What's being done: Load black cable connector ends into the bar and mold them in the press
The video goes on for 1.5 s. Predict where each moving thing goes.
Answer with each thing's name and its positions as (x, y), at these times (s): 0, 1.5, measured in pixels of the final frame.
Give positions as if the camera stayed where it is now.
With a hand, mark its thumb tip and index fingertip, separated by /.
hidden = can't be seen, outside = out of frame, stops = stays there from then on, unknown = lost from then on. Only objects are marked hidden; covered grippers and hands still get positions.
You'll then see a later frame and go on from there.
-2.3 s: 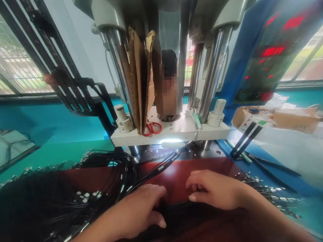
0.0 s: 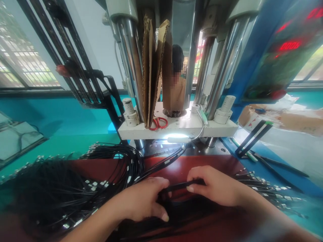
left hand: (168, 221)/(167, 201) (169, 203)/(170, 201)

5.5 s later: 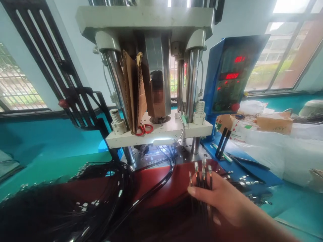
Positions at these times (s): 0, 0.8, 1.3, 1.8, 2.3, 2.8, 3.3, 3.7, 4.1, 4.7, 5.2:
bunch of black cables with metal terminals: (202, 188) (193, 206) (187, 211) (181, 216) (193, 216) (195, 220) (198, 220) (188, 209) (188, 211) (195, 217) (196, 216)
slotted metal loading bar: hidden hidden (181, 151) (202, 181) (208, 197) (207, 200) (206, 200) (214, 200) (213, 203) (208, 203) (206, 204)
right hand: (188, 190)/(191, 191) (180, 188)/(179, 197) (172, 162)/(172, 164) (210, 195)/(202, 192) (214, 197)/(202, 190) (214, 200)/(203, 193) (212, 202)/(203, 195) (219, 199)/(210, 193) (221, 199)/(208, 194) (216, 201)/(205, 198) (213, 206)/(203, 199)

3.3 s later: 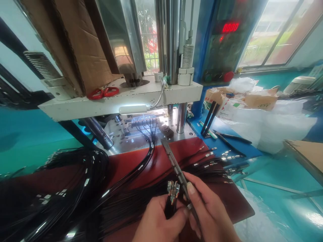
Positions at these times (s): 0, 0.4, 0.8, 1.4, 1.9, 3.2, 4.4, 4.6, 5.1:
bunch of black cables with metal terminals: (171, 203) (160, 193) (161, 194) (169, 200) (169, 200) (168, 196) (163, 196) (164, 196) (161, 195)
slotted metal loading bar: (182, 181) (191, 180) (189, 185) (184, 184) (183, 185) (185, 189) (188, 187) stops
left hand: (195, 203)/(195, 224) (178, 193)/(179, 195) (176, 187)/(176, 195) (193, 198)/(188, 208) (194, 199)/(187, 208) (189, 194)/(185, 205) (171, 185)/(171, 189) (173, 189)/(169, 193) (171, 187)/(168, 191)
right hand: (188, 184)/(182, 175) (195, 180)/(188, 173) (196, 182)/(185, 175) (191, 183)/(183, 178) (188, 187)/(181, 178) (192, 189)/(183, 181) (195, 188)/(188, 179) stops

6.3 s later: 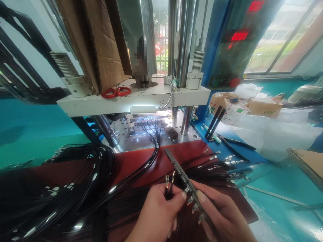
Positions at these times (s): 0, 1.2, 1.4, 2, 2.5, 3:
bunch of black cables with metal terminals: (169, 193) (162, 190) (164, 191) (164, 191) (156, 198) (158, 191)
left hand: (189, 189)/(183, 199) (177, 182)/(174, 191) (180, 183)/(175, 196) (179, 186)/(175, 196) (161, 193)/(161, 190) (167, 185)/(165, 187)
right hand: (199, 195)/(187, 182) (202, 191)/(191, 184) (201, 193)/(190, 183) (200, 202)/(188, 187) (201, 193)/(188, 183) (201, 194)/(188, 186)

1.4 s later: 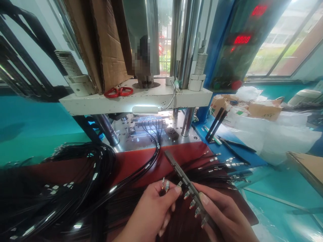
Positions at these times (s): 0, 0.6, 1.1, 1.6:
bunch of black cables with metal terminals: (165, 192) (165, 192) (157, 199) (159, 192)
left hand: (181, 184)/(175, 197) (180, 187)/(176, 197) (163, 194)/(162, 191) (168, 186)/(165, 188)
right hand: (202, 194)/(191, 184) (201, 204)/(189, 188) (202, 195)/(189, 185) (202, 196)/(189, 188)

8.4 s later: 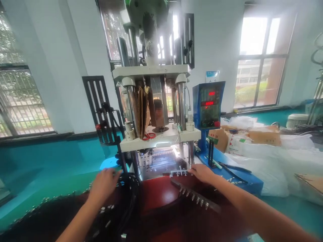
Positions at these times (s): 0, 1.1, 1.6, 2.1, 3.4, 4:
bunch of black cables with metal terminals: (186, 210) (186, 210) (186, 210) (186, 210) (174, 175) (174, 175)
slotted metal loading bar: (195, 196) (195, 196) (195, 196) (195, 195) (165, 159) (164, 160)
white plastic molding runner: (179, 173) (177, 170) (197, 166) hidden hidden hidden
left hand: (122, 173)/(119, 180) (172, 175)/(169, 176) (170, 174)/(167, 176) (170, 180)/(178, 177) unknown
right hand: (190, 172)/(193, 172) (182, 168)/(180, 171) (207, 167)/(206, 168) (301, 237)/(301, 235) (171, 148)/(171, 146) (171, 147)/(172, 146)

